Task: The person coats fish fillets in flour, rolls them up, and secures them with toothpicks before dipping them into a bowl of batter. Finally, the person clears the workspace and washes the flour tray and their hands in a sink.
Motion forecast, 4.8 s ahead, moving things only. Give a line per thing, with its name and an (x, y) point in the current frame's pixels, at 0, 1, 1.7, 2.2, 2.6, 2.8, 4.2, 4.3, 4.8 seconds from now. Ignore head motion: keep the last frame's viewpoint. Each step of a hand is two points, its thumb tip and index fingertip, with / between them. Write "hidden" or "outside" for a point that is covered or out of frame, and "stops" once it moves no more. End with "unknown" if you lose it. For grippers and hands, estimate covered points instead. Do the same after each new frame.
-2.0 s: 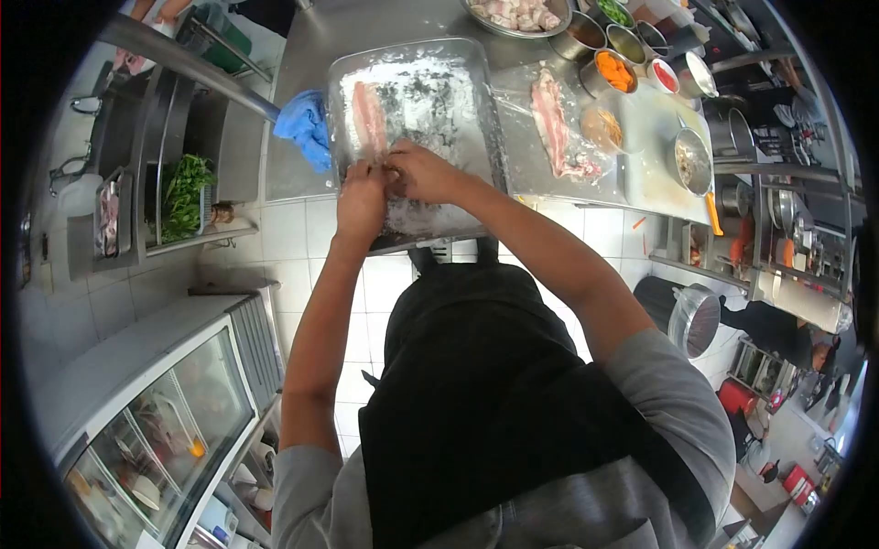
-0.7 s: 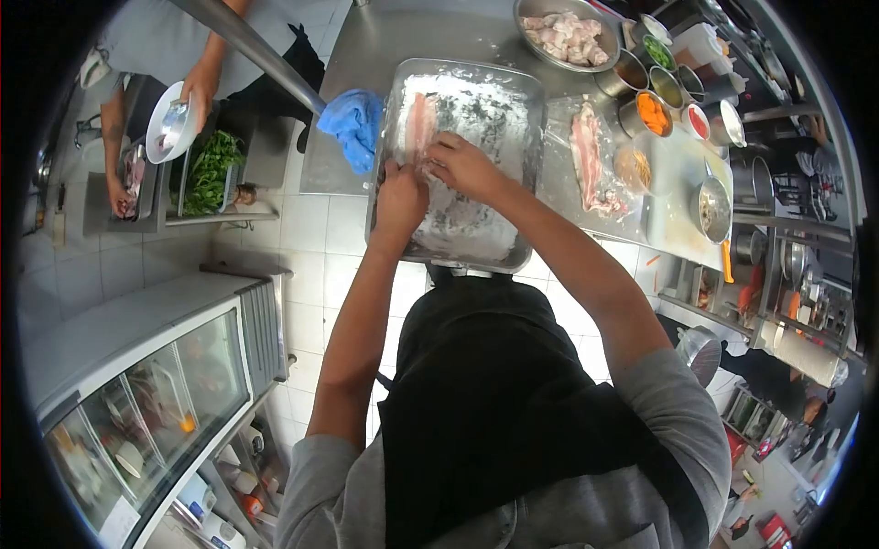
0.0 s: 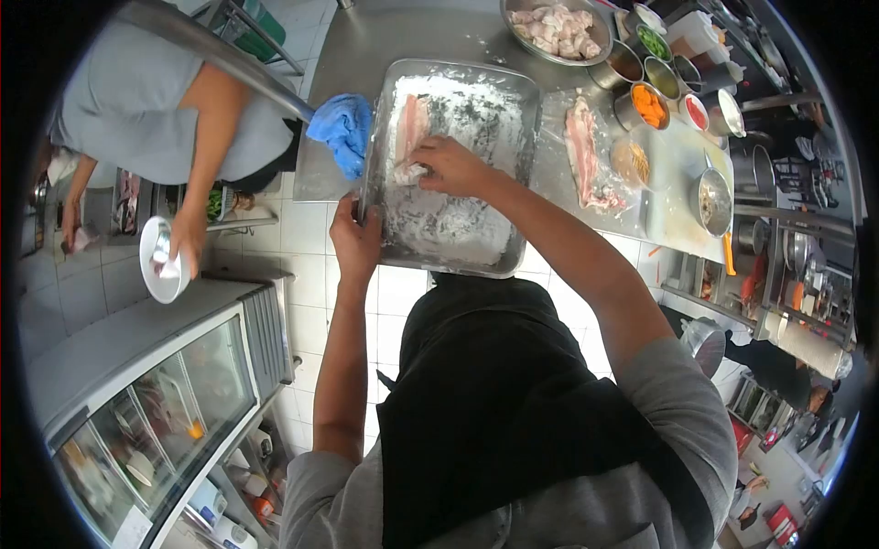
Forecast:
pink fish fillet: (411, 140) (415, 157) (415, 157) (421, 159) (420, 164) (418, 149) (435, 140) (434, 140) (434, 147)
left hand: (373, 205)/(362, 191) (416, 194)/(418, 175) (410, 171)/(403, 124) (408, 173)/(414, 146) (398, 160)/(405, 138) (400, 182)/(400, 170) (404, 155)/(407, 133) (405, 143)/(411, 119) (428, 129)/(425, 106)
right hand: (423, 179)/(413, 161) (439, 195)/(431, 176) (430, 181)/(423, 158) (429, 170)/(426, 153) (427, 172)/(417, 145) (425, 161)/(417, 134) (448, 156)/(444, 123) (452, 161)/(443, 129) (451, 180)/(442, 143)

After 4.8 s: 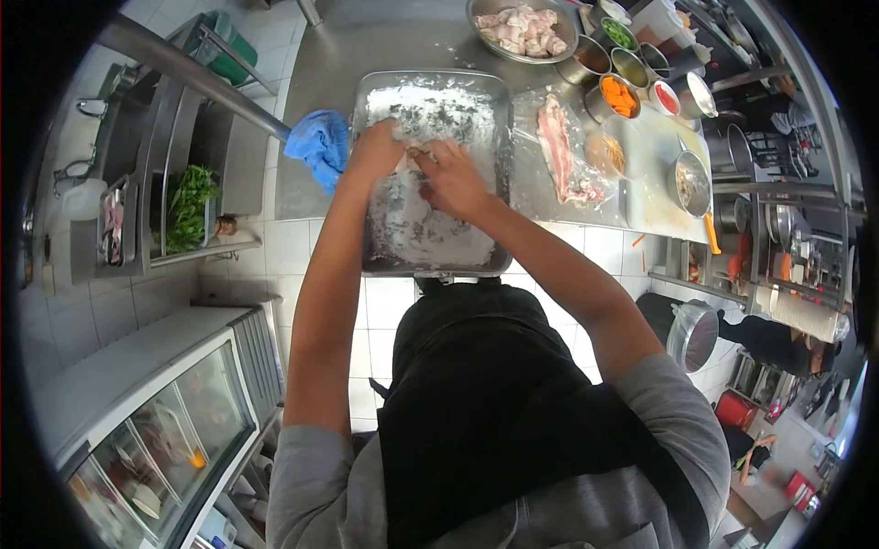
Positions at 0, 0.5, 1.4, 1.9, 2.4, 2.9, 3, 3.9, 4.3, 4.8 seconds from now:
pink fish fillet: (408, 155) (414, 143) (404, 156) (403, 159) (401, 168) (406, 174) (407, 175) (418, 174) stops
piece of shrimp filling: hidden hidden (409, 208) (399, 221) (405, 244) (448, 247) (464, 236) (466, 225) stops
left hand: (401, 137)/(396, 115) (407, 121)/(407, 105) (410, 103)/(415, 89) (406, 144)/(417, 127) (390, 186)/(397, 167) (392, 189)/(400, 179) (396, 184)/(404, 172) (412, 108)/(408, 105) (407, 107)/(406, 101) (396, 115)/(394, 110)
right hand: (427, 186)/(416, 150) (420, 204)/(408, 173) (423, 217)/(420, 194) (416, 232)/(410, 210) (411, 249)/(400, 232) (454, 269)/(440, 242) (463, 249)/(454, 229) (430, 114)/(424, 105) (420, 114)/(418, 106) (419, 108)/(416, 107)

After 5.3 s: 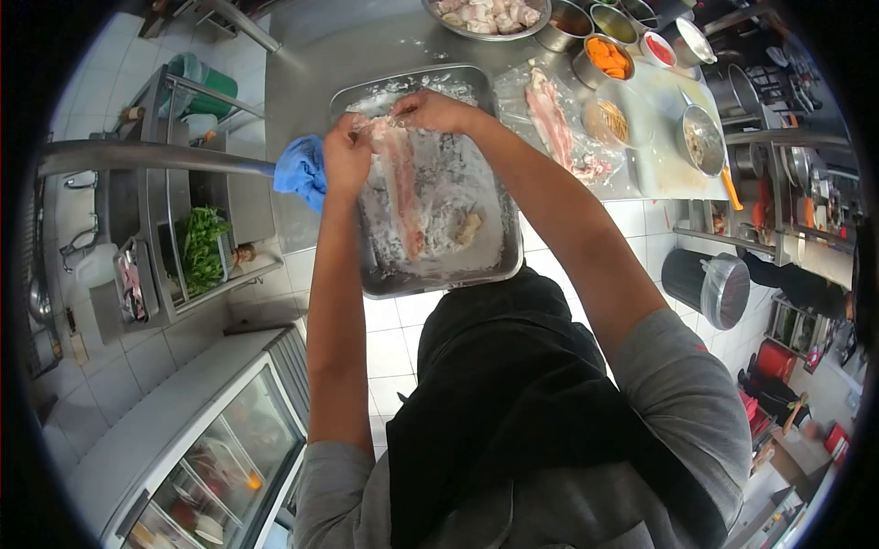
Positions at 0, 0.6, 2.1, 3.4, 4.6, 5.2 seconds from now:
pink fish fillet: hidden hidden (413, 175) (429, 201) (448, 161) (442, 140)
piece of shrimp filling: (468, 228) (468, 228) (468, 228) (468, 228) (468, 228) (451, 223)
left hand: (370, 126)/(370, 122) (380, 152)/(380, 143) (373, 106)/(376, 100) (415, 249)/(419, 238) (451, 232)/(451, 244) (418, 247)/(411, 235)
right hand: (398, 122)/(389, 117) (401, 152)/(396, 132) (422, 196)/(424, 197) (456, 192)/(437, 183) (431, 80)/(429, 70) (470, 231)/(459, 205)

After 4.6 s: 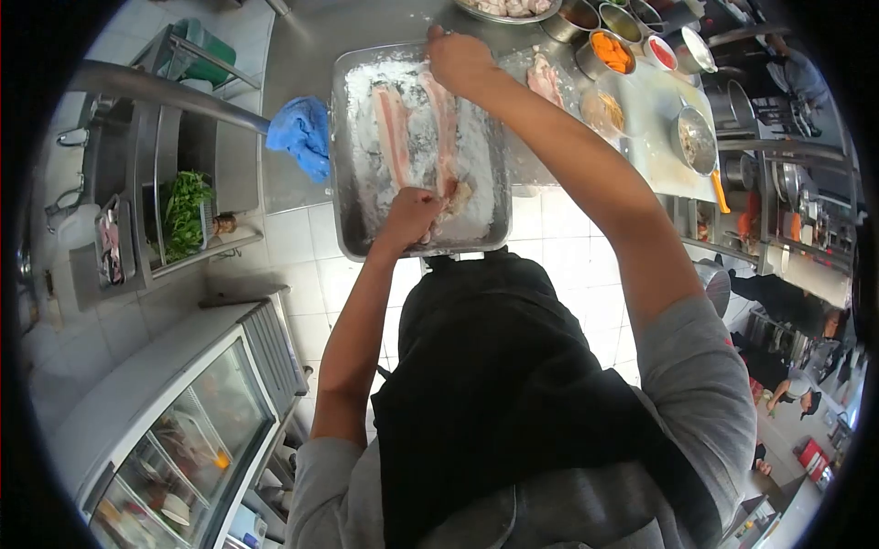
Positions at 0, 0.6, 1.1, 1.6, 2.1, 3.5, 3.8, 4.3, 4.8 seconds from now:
pink fish fillet: (393, 140) (392, 142) (391, 142) (389, 142) (388, 137) (390, 126) (389, 121) stops
pink fish fillet: (445, 130) (443, 108) stops
piece of shrimp filling: (460, 196) (444, 189) (413, 175) hidden hidden hidden hidden hidden hidden
left hand: (441, 199)/(440, 212) (407, 211)/(401, 199) (412, 210)/(407, 207) (397, 194)/(397, 191) (396, 191)/(395, 176) (390, 171)/(389, 153) (386, 159)/(386, 145) (382, 146)/(385, 125) (381, 144)/(385, 121)
right hand: (438, 49)/(437, 41) (463, 197)/(453, 171) (416, 177)/(409, 161) (412, 192)/(401, 181) (416, 173)/(410, 167) (413, 159)/(403, 149) (408, 164)/(400, 147) (411, 135)/(402, 123) (405, 135)/(398, 124)

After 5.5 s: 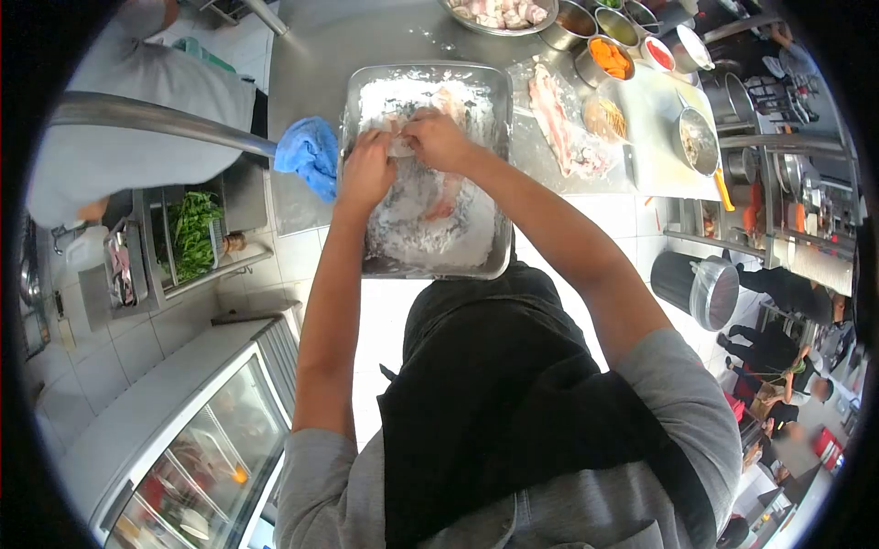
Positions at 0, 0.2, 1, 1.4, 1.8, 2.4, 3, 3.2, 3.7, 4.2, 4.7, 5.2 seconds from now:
pink fish fillet: (400, 143) (399, 142) (398, 138) (399, 126) (428, 159) (407, 181) (426, 162) (426, 163) (414, 165) (391, 179) (391, 186) (419, 179)
wooden toothpick: hidden hidden hidden hidden hidden hidden hidden hidden (465, 173) (417, 191) (420, 192) (436, 182)
left hand: (391, 157)/(392, 129) (386, 149)/(389, 128) (394, 149)/(390, 123) (395, 135)/(385, 113) (406, 166)/(404, 155) (406, 183)/(407, 164) (416, 160)/(420, 152) (418, 161)/(422, 151) (411, 170)/(401, 150) (388, 195)/(376, 178) (391, 201)/(381, 183) (415, 193)/(406, 173)
right hand: (413, 143)/(404, 133) (412, 147)/(401, 134) (416, 142)/(406, 128) (412, 133)/(407, 113) (448, 143)/(429, 138) (502, 156)/(493, 146) (612, 113)/(613, 110) (617, 109)/(621, 108) (476, 180)/(472, 174) (426, 201)/(424, 190) (423, 201)/(425, 196) (436, 186)/(436, 190)

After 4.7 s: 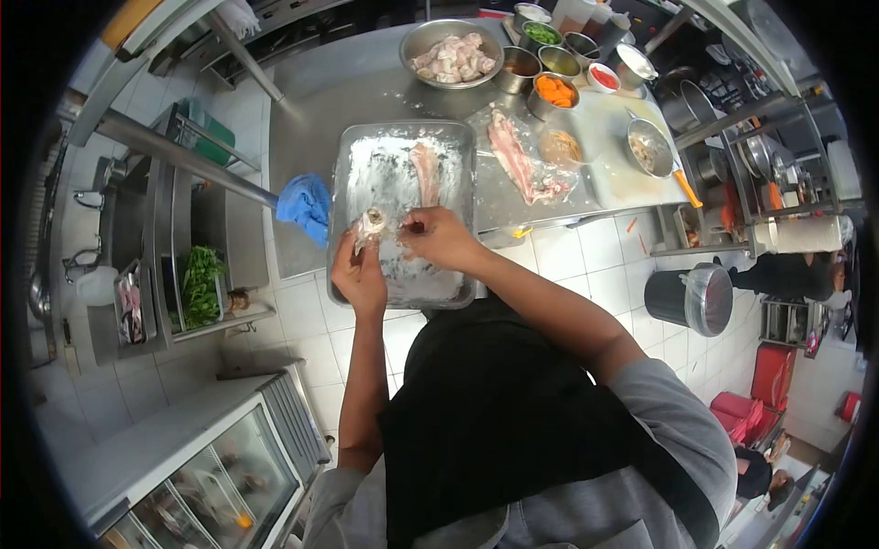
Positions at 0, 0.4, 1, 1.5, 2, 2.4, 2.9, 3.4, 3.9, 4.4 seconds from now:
pink fish fillet: (372, 222) (395, 215) (410, 204) (453, 32) hidden hidden hidden hidden hidden hidden
wooden toothpick: (397, 226) (410, 218) (427, 203) hidden hidden hidden hidden hidden hidden hidden
left hand: (373, 236)/(364, 220) (392, 227)/(383, 210) (411, 216)/(401, 200) (457, 37)/(447, 26) (431, 149)/(426, 141) (423, 219)/(420, 207) (574, 179)/(581, 164) (640, 175)/(635, 162) (636, 174)/(633, 166) (637, 174)/(635, 169)
right hand: (399, 233)/(402, 230) (410, 220)/(411, 225) (437, 200)/(433, 203) (539, 204)/(534, 208) (558, 205)/(557, 208) (554, 183)/(552, 180) (664, 157)/(665, 152) (656, 167)/(647, 159) (648, 171)/(644, 159) (655, 176)/(655, 168)

